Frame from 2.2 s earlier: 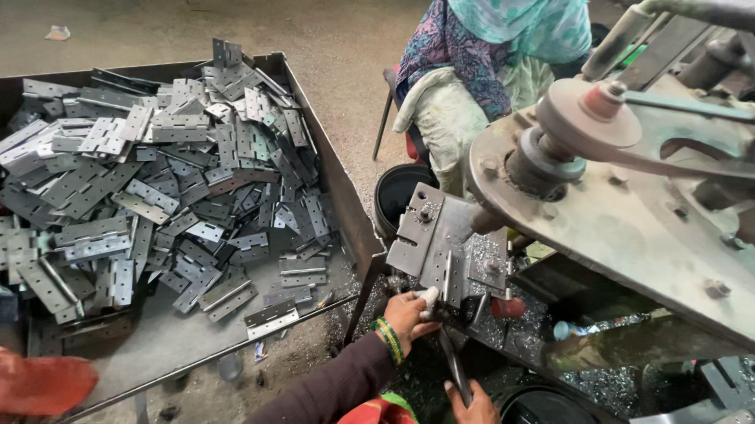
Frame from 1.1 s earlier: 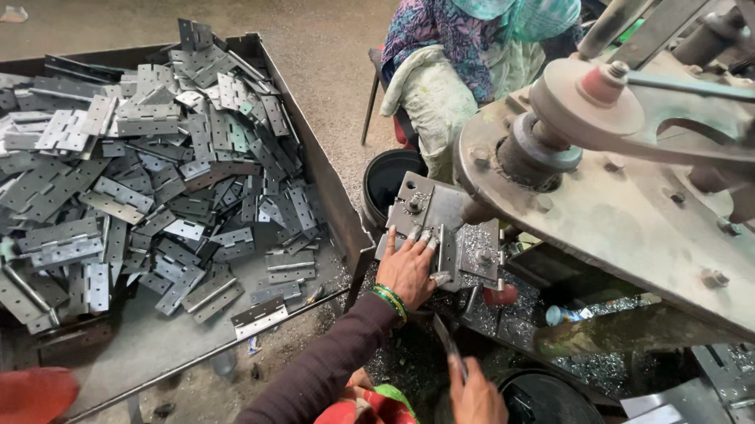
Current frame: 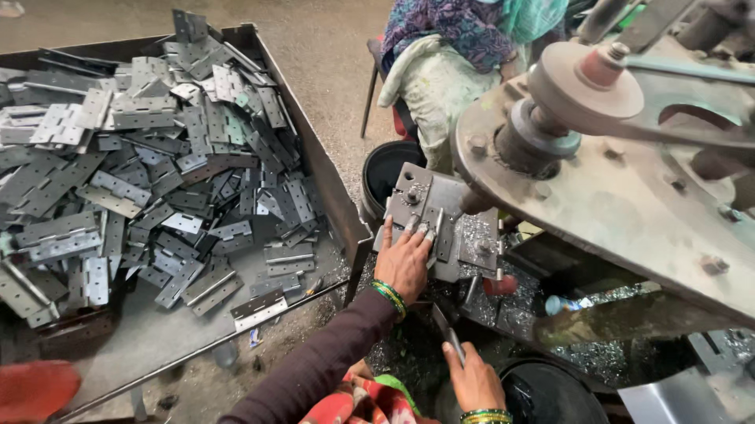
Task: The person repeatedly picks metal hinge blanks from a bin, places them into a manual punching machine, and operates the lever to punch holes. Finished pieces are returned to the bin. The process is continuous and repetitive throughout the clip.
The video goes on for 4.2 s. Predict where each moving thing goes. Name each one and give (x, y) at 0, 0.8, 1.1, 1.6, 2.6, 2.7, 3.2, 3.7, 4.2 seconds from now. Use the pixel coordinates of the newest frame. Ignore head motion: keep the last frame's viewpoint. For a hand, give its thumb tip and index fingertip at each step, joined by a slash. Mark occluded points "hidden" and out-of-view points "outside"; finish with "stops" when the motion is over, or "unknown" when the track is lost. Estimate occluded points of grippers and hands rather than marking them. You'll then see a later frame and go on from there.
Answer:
steel butt hinge: (436, 236) (440, 230) (440, 226) (440, 209) (442, 202) (442, 201) (443, 203) (444, 202) (442, 277)
metal lever handle: (449, 334) (443, 343) (442, 342) (440, 345) (444, 340) (439, 347) (448, 338) (446, 342) (449, 335)
left hand: (420, 262)/(427, 238) (425, 255)/(431, 230) (421, 247)/(431, 226) (431, 240)/(434, 220) (431, 221)/(433, 219) (430, 223)/(434, 218) (432, 228)/(436, 211) (434, 226)/(436, 201) (425, 281)/(437, 272)

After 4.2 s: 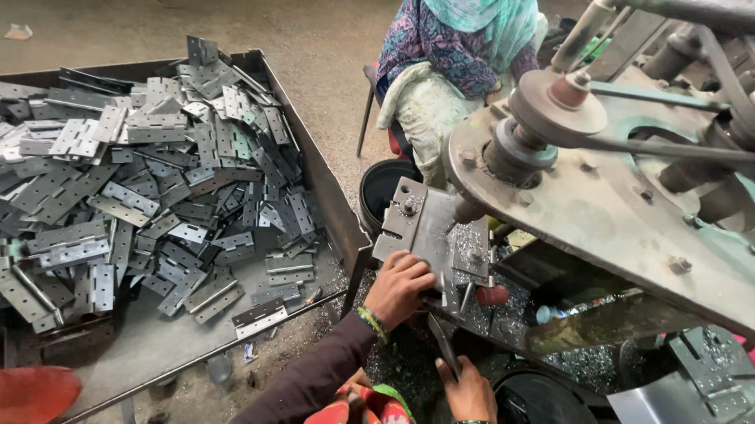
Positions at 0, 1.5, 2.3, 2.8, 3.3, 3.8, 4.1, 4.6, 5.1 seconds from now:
steel butt hinge: (436, 286) (432, 252) (435, 238) (434, 228) (436, 220) (433, 215) (435, 211) (344, 294) (276, 295)
metal lever handle: (444, 346) (444, 345) (437, 352) (445, 345) (442, 349) (432, 362) (445, 349) (452, 338) (451, 344)
left hand: (420, 290)/(431, 281) (425, 286)/(422, 255) (423, 266)/(425, 244) (422, 255)/(425, 235) (426, 246)/(427, 232) (428, 245)/(429, 230) (427, 256)/(428, 225) (356, 314)/(363, 291) (263, 321)/(251, 304)
right hand: (440, 359)/(453, 368) (440, 364)/(450, 376) (438, 363)/(451, 365) (437, 362)/(446, 376) (435, 366)/(445, 378) (419, 380)/(428, 354) (447, 367)/(454, 375) (449, 352)/(455, 351) (451, 361)/(460, 361)

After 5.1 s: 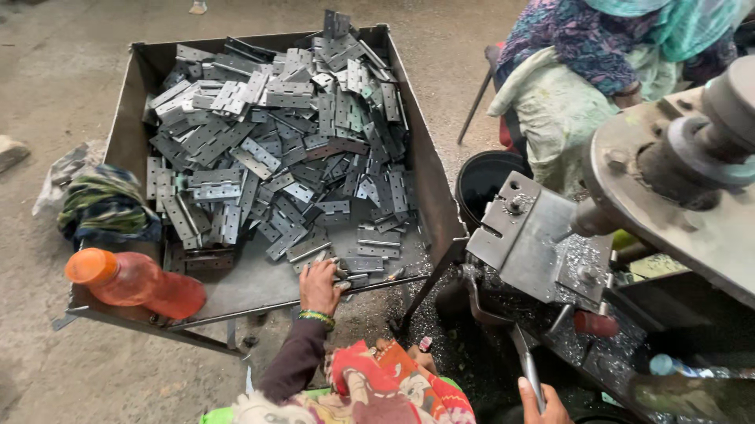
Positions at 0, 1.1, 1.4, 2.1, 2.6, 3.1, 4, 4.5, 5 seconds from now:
steel butt hinge: (336, 280) (533, 274) (534, 276) (537, 262) (539, 260) (539, 257) (537, 252) (543, 246) (547, 228)
metal lever handle: (526, 363) (518, 368) (519, 351) (510, 364) (506, 367) (504, 369) (507, 365) (500, 370) (498, 370)
left hand: (343, 286)/(336, 267) (524, 313)/(530, 272) (510, 298)/(512, 271) (510, 293)/(517, 257) (511, 289)/(520, 257) (514, 294)/(519, 259) (502, 279)/(515, 255) (511, 273)/(523, 250) (522, 256)/(532, 236)
right hand: (523, 380)/(532, 384) (516, 380)/(521, 384) (515, 372)/(531, 382) (508, 374)/(523, 379) (507, 374)/(517, 387) (505, 377)/(513, 391) (500, 378)/(507, 394) (501, 375)/(508, 387) (499, 376)/(511, 384)

